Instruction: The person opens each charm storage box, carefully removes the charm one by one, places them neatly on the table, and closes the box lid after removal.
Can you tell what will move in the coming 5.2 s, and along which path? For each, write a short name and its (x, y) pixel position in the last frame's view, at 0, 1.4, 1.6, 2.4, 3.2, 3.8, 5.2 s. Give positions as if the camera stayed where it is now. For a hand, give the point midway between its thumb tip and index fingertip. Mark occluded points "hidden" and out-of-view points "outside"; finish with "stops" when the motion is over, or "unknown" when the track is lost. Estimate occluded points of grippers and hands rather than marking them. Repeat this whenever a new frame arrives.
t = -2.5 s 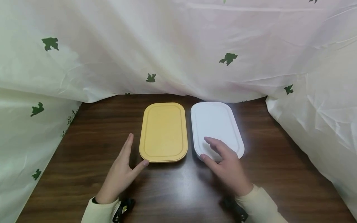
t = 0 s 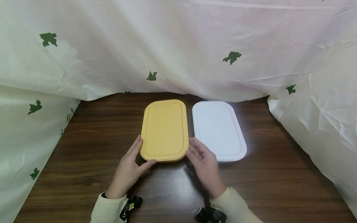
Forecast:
yellow box lid: (165, 129) (163, 126) (160, 125) (153, 124) (148, 124) (143, 122) (123, 127)
left hand: (151, 150) (152, 154) (155, 153) (155, 158) (146, 155) (137, 153) (105, 151)
right hand: (191, 145) (178, 146) (174, 145) (161, 145) (163, 147) (183, 147) (184, 148)

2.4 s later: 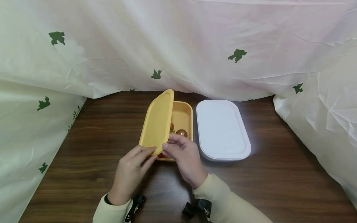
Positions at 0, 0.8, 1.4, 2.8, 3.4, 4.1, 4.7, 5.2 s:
yellow box lid: (157, 122) (153, 121) (148, 119) (128, 124) (125, 127) (128, 130) (130, 133) (130, 133)
left hand: (159, 155) (150, 152) (141, 150) (110, 148) (109, 150) (111, 153) (111, 160) (112, 165)
right hand: (165, 142) (167, 144) (186, 145) stops

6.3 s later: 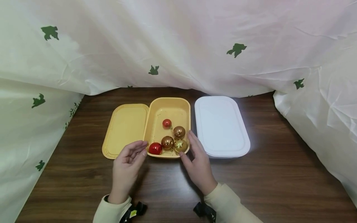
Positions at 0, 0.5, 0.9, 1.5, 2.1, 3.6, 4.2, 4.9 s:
left hand: (146, 149) (174, 155) (174, 154) (177, 150) (198, 148) (208, 148) (205, 140) (206, 140)
right hand: (186, 143) (186, 143) (192, 145) (225, 143) (246, 140) (252, 138) (250, 138) (242, 143)

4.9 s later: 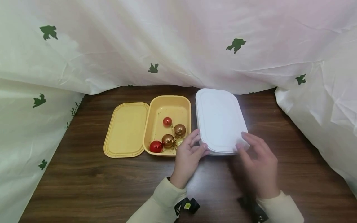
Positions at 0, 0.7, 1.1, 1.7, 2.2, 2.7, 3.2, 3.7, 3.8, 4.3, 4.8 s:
white box lid: (221, 121) (223, 121) (223, 120) (227, 117) (231, 114) (245, 110) (262, 112) (270, 120) (270, 121) (267, 128) (264, 130)
right hand: (243, 141) (212, 150) (213, 148) (223, 144) (236, 140) (263, 133) (298, 130) (305, 138) (303, 140) (298, 150) (295, 154)

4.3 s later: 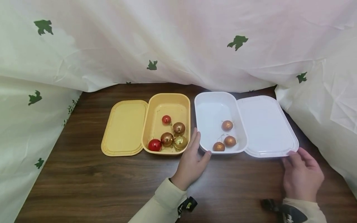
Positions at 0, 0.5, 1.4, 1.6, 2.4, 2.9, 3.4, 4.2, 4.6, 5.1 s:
right hand: (298, 149) (295, 153) (294, 153) (292, 152) (290, 149) (274, 145) (245, 139) (213, 133) (199, 133) (184, 134)

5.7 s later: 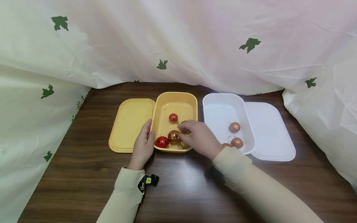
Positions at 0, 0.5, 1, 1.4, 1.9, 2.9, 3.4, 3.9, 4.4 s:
small red ball ornament: (173, 118) (173, 118) (173, 118) (172, 117) (171, 117) (170, 116) (172, 114) (174, 119) (174, 132)
right hand: (180, 133) (177, 125) (173, 119) (172, 114) (173, 117) (171, 116) (174, 115) (177, 121) (177, 134)

